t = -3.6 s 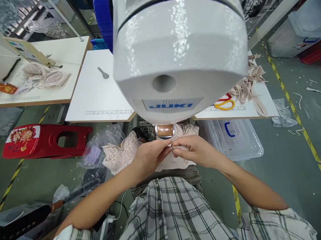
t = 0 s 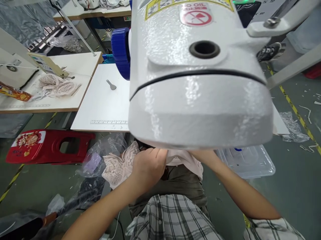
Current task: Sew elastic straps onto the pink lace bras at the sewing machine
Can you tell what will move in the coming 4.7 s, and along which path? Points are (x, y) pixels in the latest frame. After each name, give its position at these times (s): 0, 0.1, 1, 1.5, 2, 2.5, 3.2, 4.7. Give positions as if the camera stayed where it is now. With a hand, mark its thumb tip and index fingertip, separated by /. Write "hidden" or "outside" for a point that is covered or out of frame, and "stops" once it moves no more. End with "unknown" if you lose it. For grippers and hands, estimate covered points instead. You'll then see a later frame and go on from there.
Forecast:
pink lace bra: (182, 161) (181, 161) (141, 190) (160, 183) (165, 190) (177, 184) (171, 190) (163, 189)
red and yellow scissors: (228, 121) (228, 121) (228, 121) (228, 121) (228, 121) (228, 121) (203, 186) (172, 182)
left hand: (163, 152)/(166, 152) (161, 151)/(164, 152) (132, 164)/(129, 174) (149, 157)/(152, 165) (150, 163)/(153, 171) (158, 163)/(155, 173) (159, 161)/(163, 169) (154, 160)/(155, 171)

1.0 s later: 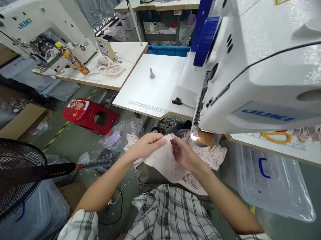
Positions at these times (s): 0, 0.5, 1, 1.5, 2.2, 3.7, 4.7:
pink lace bra: (170, 163) (181, 168) (186, 174) (199, 174) (194, 175) (187, 171) (192, 173)
red and yellow scissors: (275, 137) (275, 137) (275, 137) (275, 137) (228, 184) (198, 168) (265, 131)
left hand: (167, 139)/(161, 148) (176, 142)/(175, 150) (178, 147)/(178, 155) (185, 150)/(178, 157) (188, 147)/(188, 156) (183, 145)/(181, 155) (190, 154)/(183, 158)
right hand: (172, 140)/(168, 142) (177, 151)/(176, 152) (180, 149)/(177, 146) (250, 141)/(238, 131) (228, 186)/(226, 172) (196, 169)/(193, 159) (194, 177)/(191, 161)

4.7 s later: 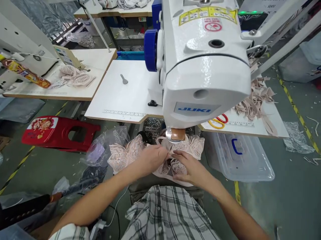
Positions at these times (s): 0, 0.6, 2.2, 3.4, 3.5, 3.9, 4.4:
pink lace bra: (173, 169) (185, 167) (188, 146) (194, 146) (195, 146) (187, 153) (182, 169)
left hand: (168, 152)/(163, 157) (180, 142)/(175, 154) (174, 137)/(175, 134) (180, 142)/(182, 140) (179, 143)/(182, 141) (169, 141)/(172, 137) (177, 160)/(175, 162)
right hand: (174, 173)/(172, 158) (186, 138)/(186, 141) unknown

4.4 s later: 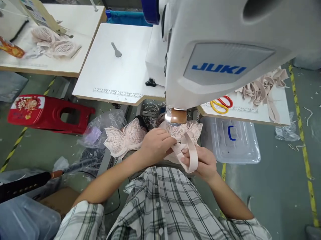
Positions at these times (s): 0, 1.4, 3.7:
pink lace bra: (181, 152) (189, 171) (168, 159)
left hand: (176, 143)/(174, 146) (200, 170)/(185, 167) unknown

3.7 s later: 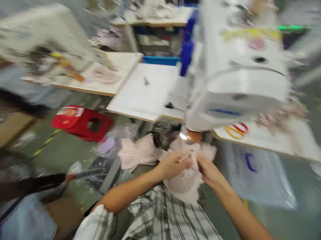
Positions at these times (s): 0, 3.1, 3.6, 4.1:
pink lace bra: (185, 177) (198, 155) (200, 155) (203, 154)

